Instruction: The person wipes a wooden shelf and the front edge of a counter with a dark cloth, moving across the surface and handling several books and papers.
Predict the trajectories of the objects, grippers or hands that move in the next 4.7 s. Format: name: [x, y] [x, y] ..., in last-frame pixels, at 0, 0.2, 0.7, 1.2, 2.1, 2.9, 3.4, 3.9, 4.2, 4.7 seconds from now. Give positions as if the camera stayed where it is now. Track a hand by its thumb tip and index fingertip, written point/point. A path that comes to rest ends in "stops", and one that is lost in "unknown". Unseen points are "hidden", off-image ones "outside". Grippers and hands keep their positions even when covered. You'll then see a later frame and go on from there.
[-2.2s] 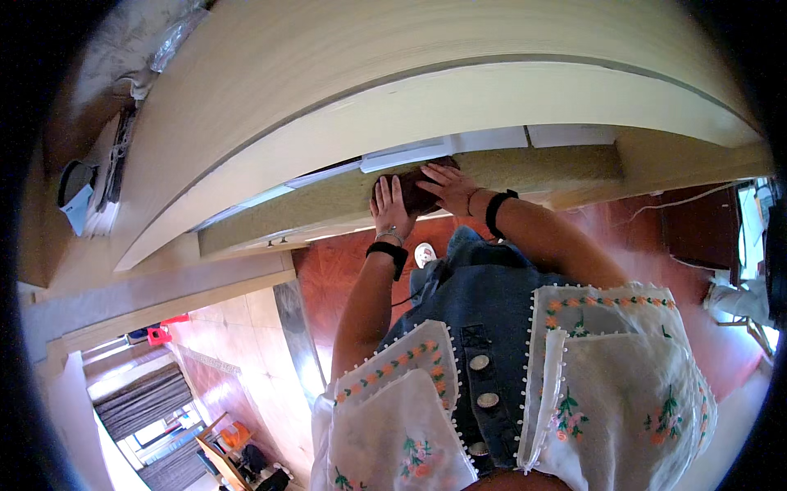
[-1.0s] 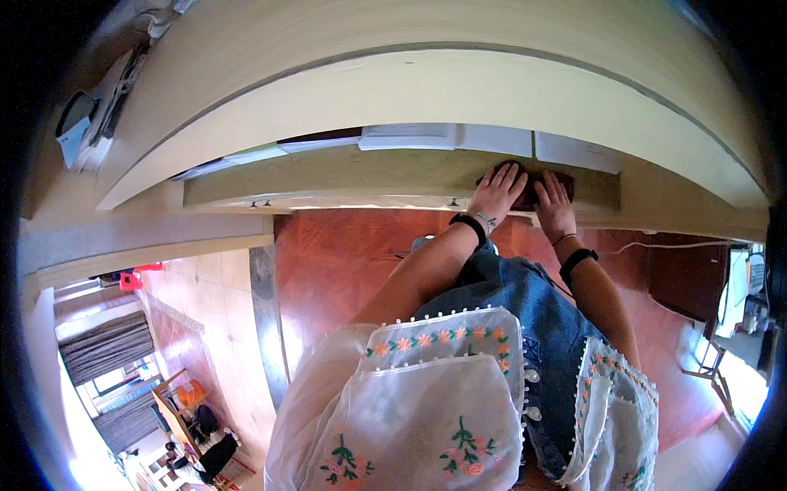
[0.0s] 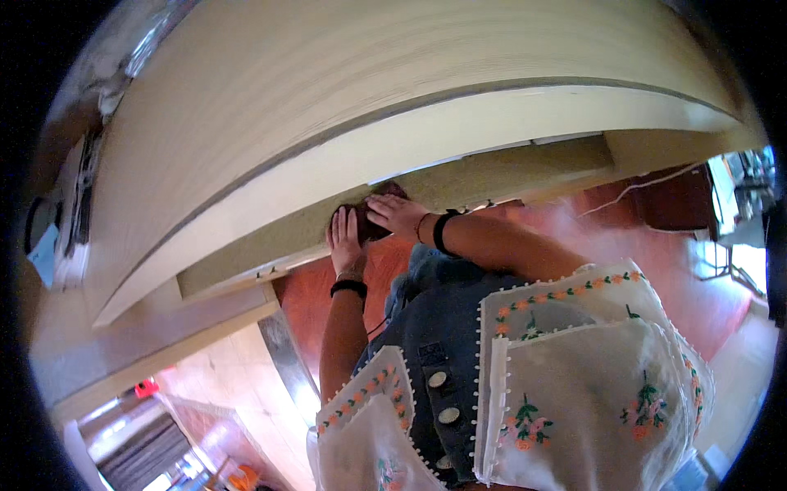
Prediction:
dark brown cloth: [366, 216] [374, 212] [462, 190] [542, 168] [575, 160] [574, 160] [577, 167] [571, 164] [570, 162] [569, 173]
left hand: [367, 234]/[355, 207] [371, 232]/[357, 205] [451, 210]/[446, 177] [532, 189]/[530, 156] [577, 182]/[572, 155] [576, 188]/[572, 159] [571, 190]/[572, 160] [570, 191]/[571, 161] [569, 189]/[569, 160] [557, 187]/[565, 165]
right hand: [387, 223]/[373, 211] [398, 223]/[379, 211] [481, 199]/[462, 185] [556, 183]/[547, 159] [579, 171]/[581, 145] [574, 164]/[580, 140] [580, 178]/[584, 154] [571, 171]/[577, 142] [575, 173]/[580, 144] [580, 186]/[580, 169]

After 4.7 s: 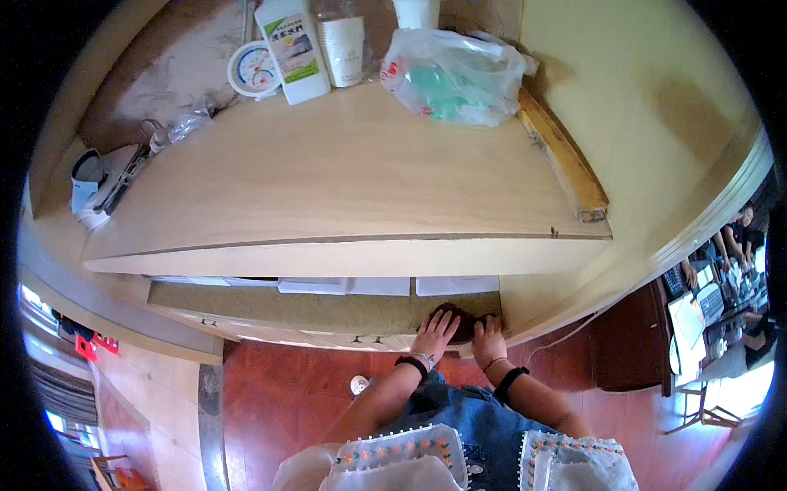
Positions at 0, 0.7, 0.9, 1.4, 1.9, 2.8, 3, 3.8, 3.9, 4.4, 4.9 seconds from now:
dark brown cloth: [464, 325] [414, 324] [427, 326] [475, 316] [453, 320] [343, 323] [331, 322] [301, 321] stops
left hand: [445, 336]/[458, 316] [404, 334]/[408, 315] [414, 336]/[419, 316] [464, 332]/[470, 314] [445, 334]/[451, 315] [332, 330]/[335, 314] [321, 330]/[326, 315] [130, 344]/[139, 322] [99, 361]/[99, 347] [85, 373]/[82, 359] [94, 372]/[90, 355]
right hand: [476, 338]/[480, 323] [428, 332]/[425, 321] [446, 338]/[442, 328] [494, 325]/[491, 315] [473, 329]/[467, 315] [360, 324]/[358, 320] [344, 325]/[341, 318] [319, 324]/[316, 311] stops

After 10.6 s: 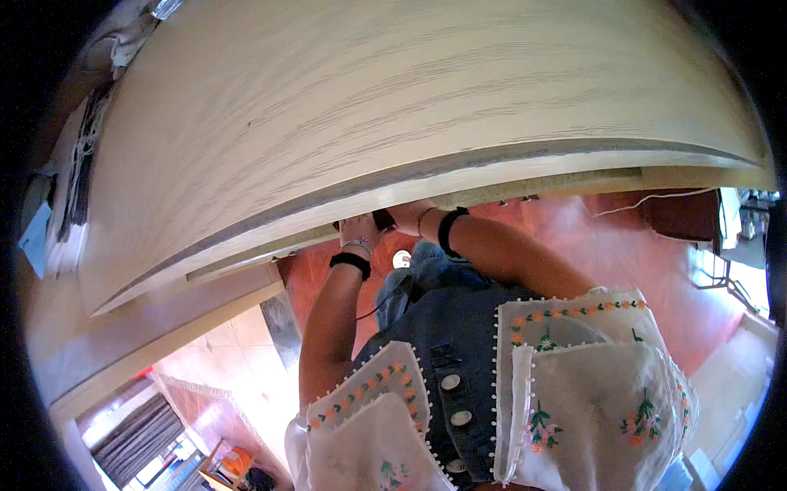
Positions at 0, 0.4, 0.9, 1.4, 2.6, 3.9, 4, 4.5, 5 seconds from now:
dark brown cloth: [381, 220] [422, 198] [473, 186] [450, 185] [299, 222] [374, 204] [395, 199] [451, 194] [412, 198]
left hand: [387, 229]/[363, 195] [411, 204]/[401, 178] [462, 195]/[454, 169] [444, 196]/[436, 173] [306, 238]/[284, 209] [371, 225]/[355, 191] [385, 221]/[377, 187] [429, 203]/[438, 180] [396, 209]/[404, 189]
right hand: [387, 227]/[377, 194] [439, 203]/[422, 183] [487, 197]/[472, 172] [461, 198]/[451, 169] [312, 225]/[304, 207] [399, 214]/[381, 183] [423, 207]/[407, 179] [471, 210]/[465, 179] [424, 208]/[421, 182]

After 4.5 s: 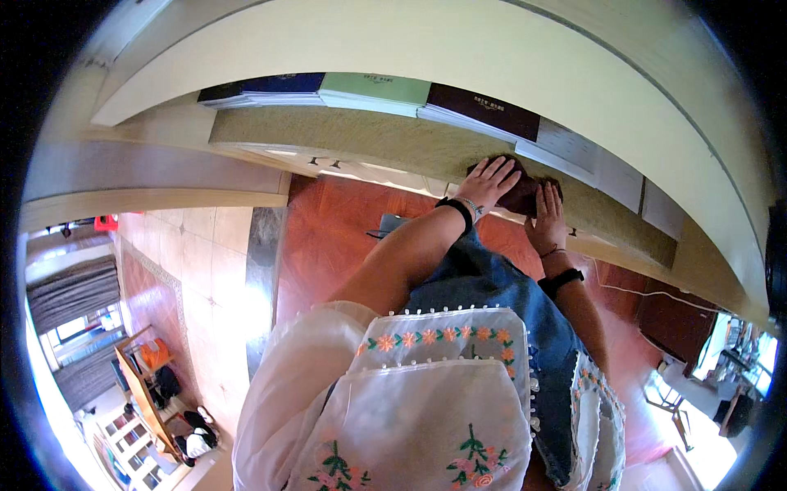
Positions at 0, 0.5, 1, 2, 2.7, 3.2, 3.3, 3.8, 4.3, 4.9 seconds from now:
dark brown cloth: [521, 191] [487, 176] [432, 160] [314, 138] [338, 143] [403, 149] [410, 151] [418, 158] [372, 149] [301, 141]
left hand: [499, 189]/[518, 173] [467, 177]/[484, 164] [413, 164]/[430, 150] [302, 152]/[305, 124] [325, 154]/[329, 126] [386, 159]/[395, 128] [391, 157]/[404, 130] [397, 165]/[412, 140] [353, 156]/[367, 134] [289, 151]/[296, 128]
right hand: [530, 215]/[541, 185] [492, 190]/[502, 166] [436, 177]/[446, 153] [324, 156]/[327, 127] [353, 162]/[349, 138] [413, 173]/[413, 144] [422, 173]/[420, 144] [433, 177]/[430, 154] [383, 163]/[387, 142] [311, 152]/[314, 132]

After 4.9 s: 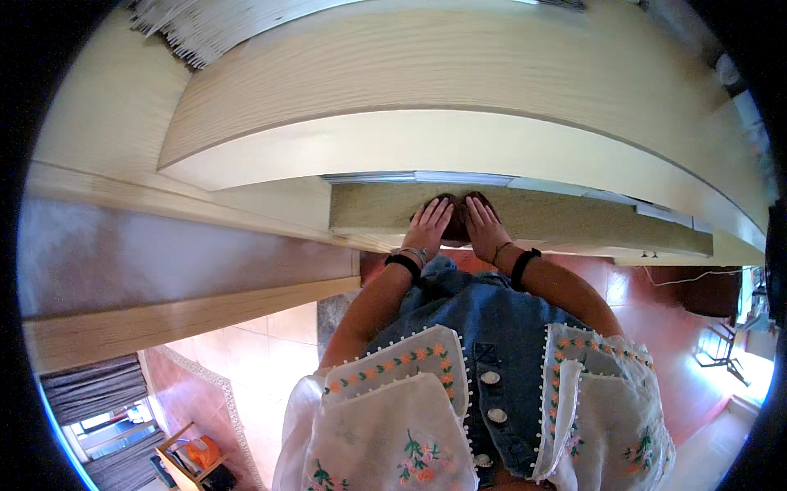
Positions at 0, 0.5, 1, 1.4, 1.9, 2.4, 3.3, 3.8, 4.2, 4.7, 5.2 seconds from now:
dark brown cloth: [456, 220] [407, 215] [428, 219] [494, 225] [517, 227] [453, 217] [386, 214] [387, 222] [384, 211] [398, 228] [407, 214]
left hand: [440, 232]/[450, 206] [398, 230]/[401, 201] [415, 235]/[416, 204] [482, 236]/[487, 207] [501, 234]/[515, 210] [452, 238]/[445, 201] [381, 231]/[374, 197] [382, 238]/[378, 206] [383, 230]/[375, 195] [384, 238]/[388, 215] [400, 233]/[400, 198]
right hand: [472, 232]/[469, 210] [416, 230]/[419, 207] [443, 236]/[437, 216] [511, 243]/[504, 221] [528, 245]/[527, 222] [464, 234]/[463, 209] [401, 226]/[397, 206] [402, 238]/[400, 222] [393, 228]/[393, 202] [413, 247]/[408, 223] [413, 243]/[415, 199]

